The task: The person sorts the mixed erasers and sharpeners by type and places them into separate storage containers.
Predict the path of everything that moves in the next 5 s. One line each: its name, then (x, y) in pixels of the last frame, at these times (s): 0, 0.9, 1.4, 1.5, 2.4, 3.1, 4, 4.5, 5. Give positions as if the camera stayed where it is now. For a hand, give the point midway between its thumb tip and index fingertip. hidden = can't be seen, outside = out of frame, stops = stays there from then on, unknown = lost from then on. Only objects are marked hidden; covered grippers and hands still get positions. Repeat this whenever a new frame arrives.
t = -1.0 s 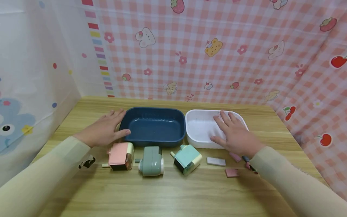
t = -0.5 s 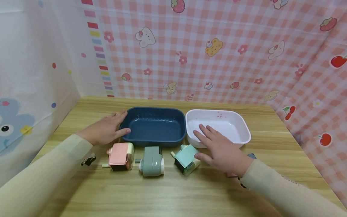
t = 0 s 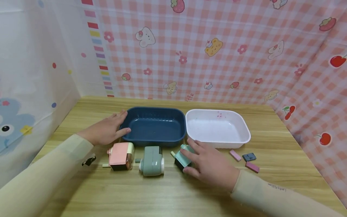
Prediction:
mint and cream pencil sharpener: (186, 159) (185, 158) (183, 155) (182, 154) (173, 124) (155, 123) (153, 126) (142, 127) (140, 127)
right hand: (181, 158) (181, 161) (180, 159) (179, 157) (170, 128) (152, 128) (154, 130) (145, 129) (142, 129)

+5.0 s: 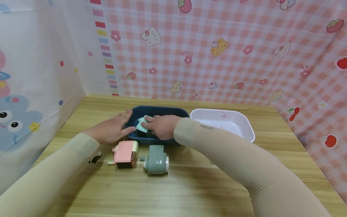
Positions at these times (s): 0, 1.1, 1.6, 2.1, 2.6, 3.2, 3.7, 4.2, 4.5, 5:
right hand: (146, 127) (146, 130) (146, 130) (150, 128) (156, 136) (156, 152) unknown

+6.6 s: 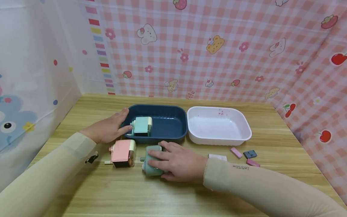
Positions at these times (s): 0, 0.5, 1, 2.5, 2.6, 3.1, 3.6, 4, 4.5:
gray-green pencil sharpener: (154, 160) (152, 150) (160, 126) (164, 120) (164, 121) (164, 122) (163, 123) (162, 124) (161, 126)
right hand: (155, 168) (155, 158) (159, 133) (160, 123) (160, 124) (162, 123) (162, 123) (161, 125) (160, 129)

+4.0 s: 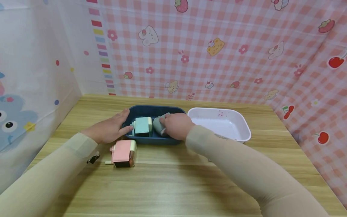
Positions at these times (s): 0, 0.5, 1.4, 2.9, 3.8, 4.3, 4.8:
pink and cream pencil sharpener: (124, 153) (124, 153) (124, 153) (124, 153) (124, 153) (126, 154) (129, 158)
right hand: (161, 125) (160, 129) (156, 137) (139, 149) (129, 162) (131, 163) (131, 165)

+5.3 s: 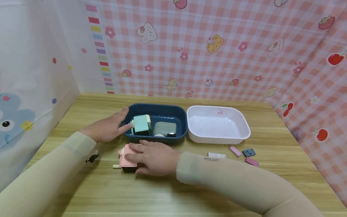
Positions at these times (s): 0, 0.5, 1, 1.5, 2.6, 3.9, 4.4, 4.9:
pink and cream pencil sharpener: (131, 157) (132, 158) (133, 158) (133, 158) (140, 139) (162, 107) stops
right hand: (132, 162) (133, 162) (134, 163) (134, 163) (141, 146) (159, 114) stops

